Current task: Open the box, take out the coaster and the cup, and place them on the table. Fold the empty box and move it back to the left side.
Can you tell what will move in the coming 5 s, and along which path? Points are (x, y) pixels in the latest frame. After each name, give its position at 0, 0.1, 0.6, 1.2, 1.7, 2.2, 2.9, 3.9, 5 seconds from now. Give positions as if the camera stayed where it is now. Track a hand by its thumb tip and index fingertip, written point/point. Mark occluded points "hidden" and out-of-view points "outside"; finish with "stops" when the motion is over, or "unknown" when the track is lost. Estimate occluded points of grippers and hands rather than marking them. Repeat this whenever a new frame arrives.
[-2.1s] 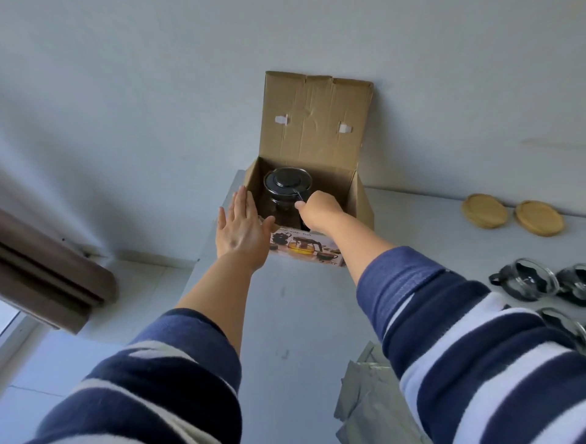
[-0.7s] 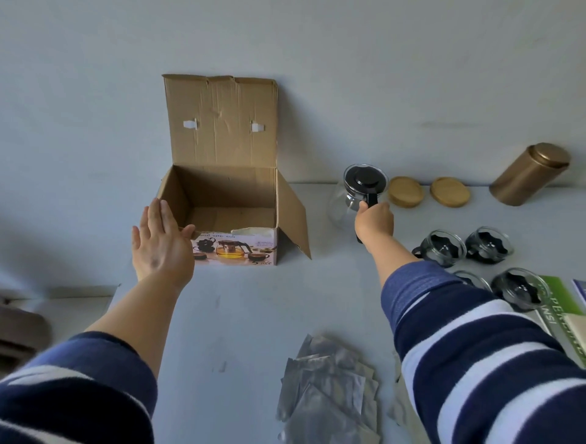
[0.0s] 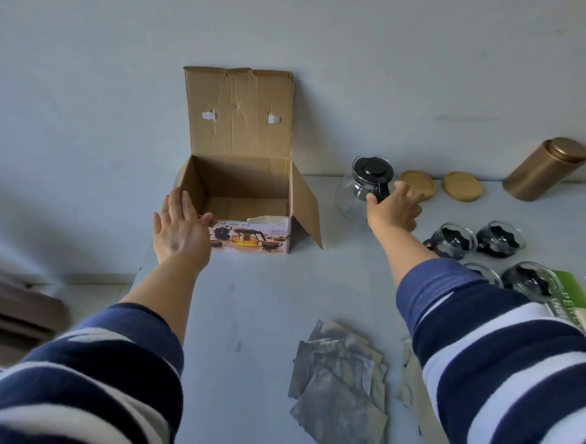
red cardboard tea set box: (243, 194) (243, 194) (241, 192) (226, 192) (230, 187) (243, 190) (231, 195) (240, 189) (227, 173)
left hand: (204, 211)/(179, 190) (203, 212)/(179, 192) (172, 196)/(152, 190) (160, 190)/(160, 180) (163, 195)/(167, 178) (164, 189)/(166, 174) (175, 193)/(144, 159) (172, 193)/(179, 174) (325, 205)/(335, 192)
right hand: (371, 196)/(394, 188) (361, 198)/(376, 187) (324, 238)/(317, 240) (301, 204)/(297, 201) (241, 207)/(244, 197) (264, 118)/(285, 112) (269, 189)/(264, 173) (267, 198)/(265, 188) (392, 210)/(375, 201)

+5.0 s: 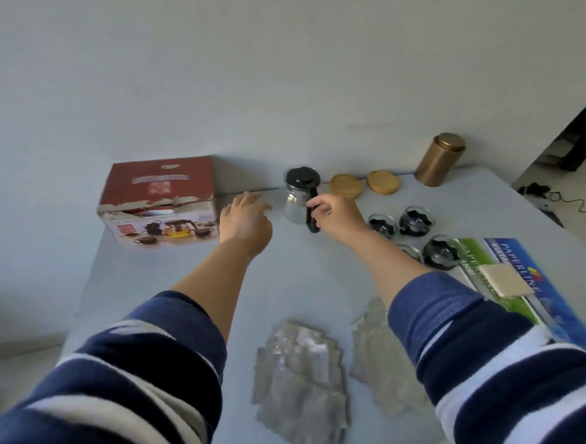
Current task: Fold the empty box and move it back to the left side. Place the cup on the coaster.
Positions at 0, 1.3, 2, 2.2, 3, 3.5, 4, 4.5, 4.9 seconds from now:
round wooden coaster: (346, 185) (346, 185) (357, 210) (362, 214) stops
glass cup with black handle: (408, 255) (408, 255) (408, 255) (408, 255) (408, 255) (409, 240) (349, 179) stops
left hand: (261, 216)/(270, 203) (349, 252)/(339, 238) stops
right hand: (320, 211)/(306, 206) (361, 197)/(360, 198) (368, 204)/(372, 209) (374, 206)/(379, 211) (390, 271)/(418, 245) (395, 248)/(416, 226) (337, 186)/(356, 170) (350, 174)/(371, 155) (368, 239)/(398, 211)

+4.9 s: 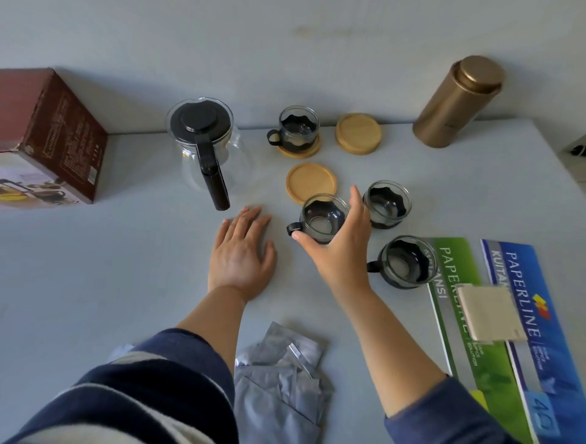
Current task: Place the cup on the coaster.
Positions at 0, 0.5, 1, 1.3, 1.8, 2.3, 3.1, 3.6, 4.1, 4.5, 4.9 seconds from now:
round wooden coaster: (358, 132) (358, 132) (358, 132) (358, 132) (358, 132) (362, 132) (375, 173) (409, 174) stops
glass cup with black handle: (324, 218) (319, 200) (313, 175) stops
glass cup with black handle: (407, 262) (407, 262) (407, 262) (407, 262) (407, 262) (407, 262) (407, 262) (407, 262) (413, 264) (395, 131) (363, 125)
left hand: (267, 241)/(263, 218) (268, 241)/(264, 218) (266, 241)/(263, 218) (266, 242)/(262, 218) (312, 242)/(297, 217) (314, 239)/(299, 216) stops
right hand: (292, 231)/(351, 189) (299, 215)/(353, 182) (294, 188)/(343, 159) (308, 164)/(344, 144) (386, 147)/(384, 157) (376, 143)/(374, 150) (389, 175)/(400, 180) (415, 229)/(429, 209) (396, 289)/(420, 246) (378, 151)/(405, 120) (350, 140)/(373, 112)

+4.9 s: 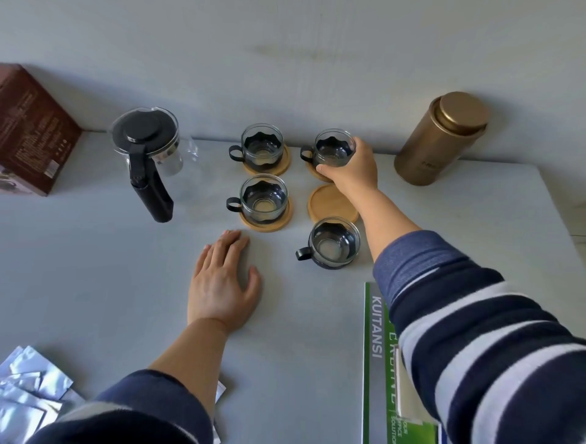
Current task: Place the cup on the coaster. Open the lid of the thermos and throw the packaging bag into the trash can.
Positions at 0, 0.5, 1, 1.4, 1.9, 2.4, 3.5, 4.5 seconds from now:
glass cup with black handle: (333, 243) (333, 243) (333, 244) (341, 199) (339, 196) stops
bronze thermos lid: (461, 112) (461, 112) (461, 112) (461, 112) (461, 112) (461, 112) (453, 115) (438, 226)
left hand: (252, 267)/(244, 239) (252, 267)/(243, 239) (252, 267)/(243, 239) (252, 267)/(243, 239) (254, 267)/(245, 239) (250, 275)/(244, 249) (459, 155)/(427, 120) (459, 159)/(422, 123)
right hand: (317, 164)/(348, 137) (321, 229)/(359, 191) (315, 263)/(350, 233) (323, 219)/(358, 192) (320, 214)/(357, 190) (386, 225)/(408, 200) (440, 96)/(449, 87) (421, 229)/(441, 216)

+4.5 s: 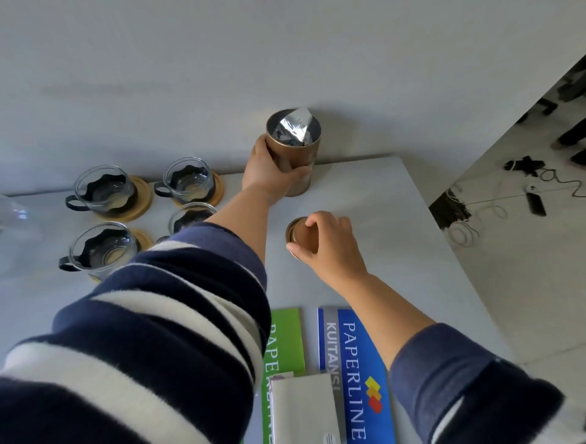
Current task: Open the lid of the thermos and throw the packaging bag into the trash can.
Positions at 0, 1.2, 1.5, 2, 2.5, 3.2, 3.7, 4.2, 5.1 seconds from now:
left hand: (311, 168)/(275, 138) outside outside outside outside outside outside outside outside
right hand: (289, 244)/(309, 225) (70, 436)/(85, 384) outside outside outside outside outside outside outside

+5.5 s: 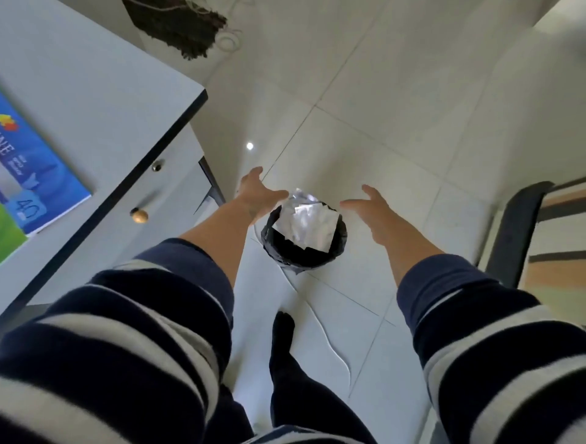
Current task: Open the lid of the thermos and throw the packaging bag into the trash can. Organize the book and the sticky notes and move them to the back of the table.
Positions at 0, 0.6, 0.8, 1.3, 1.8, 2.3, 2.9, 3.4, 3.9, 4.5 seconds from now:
green Paperline receipt book: (9, 233) (9, 233) (9, 233) (9, 233) outside outside outside outside outside hidden
blue Paperline receipt book: (32, 174) (32, 174) (32, 174) (32, 174) (32, 174) (31, 165) outside outside outside outside
left hand: (288, 190)/(260, 166) (180, 124)/(174, 102) (24, 128)/(25, 104) outside outside outside outside outside outside outside
right hand: (340, 205)/(361, 186) (244, 138)/(245, 116) (143, 124)/(138, 104) outside outside outside/(4, 106) outside outside outside outside

